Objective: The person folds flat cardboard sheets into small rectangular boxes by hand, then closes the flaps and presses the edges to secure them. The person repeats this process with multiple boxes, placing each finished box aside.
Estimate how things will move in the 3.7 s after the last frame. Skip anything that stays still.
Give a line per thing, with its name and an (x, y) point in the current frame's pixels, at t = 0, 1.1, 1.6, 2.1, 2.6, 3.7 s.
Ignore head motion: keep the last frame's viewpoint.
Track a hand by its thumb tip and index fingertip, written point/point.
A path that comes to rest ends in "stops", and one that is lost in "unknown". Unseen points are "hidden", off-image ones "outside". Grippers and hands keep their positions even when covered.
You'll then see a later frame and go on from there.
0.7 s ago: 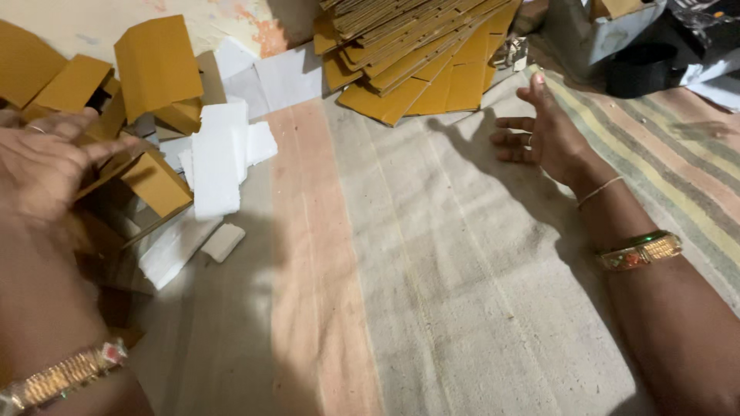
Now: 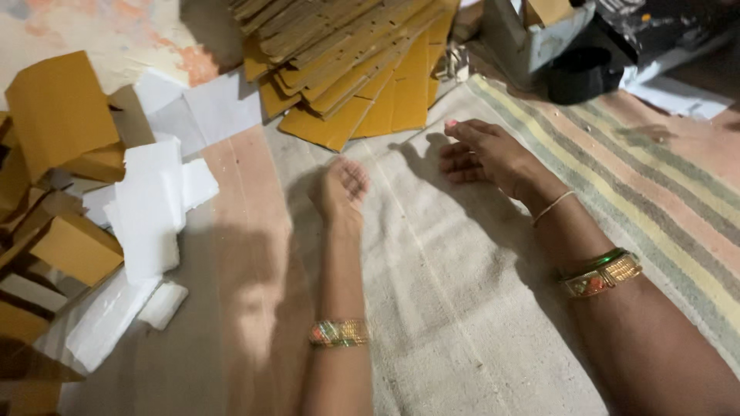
yellow-brown folding cardboard box: hidden outside outside outside outside (410, 161)
left hand: (338, 150)/(342, 156) outside/(211, 0) outside outside (306, 13)/(318, 10) (347, 212)/(327, 180)
right hand: (454, 124)/(445, 139) (436, 163)/(437, 173) (430, 168)/(428, 170) (430, 166)/(429, 169) (426, 163)/(424, 161) (520, 87)/(472, 93)

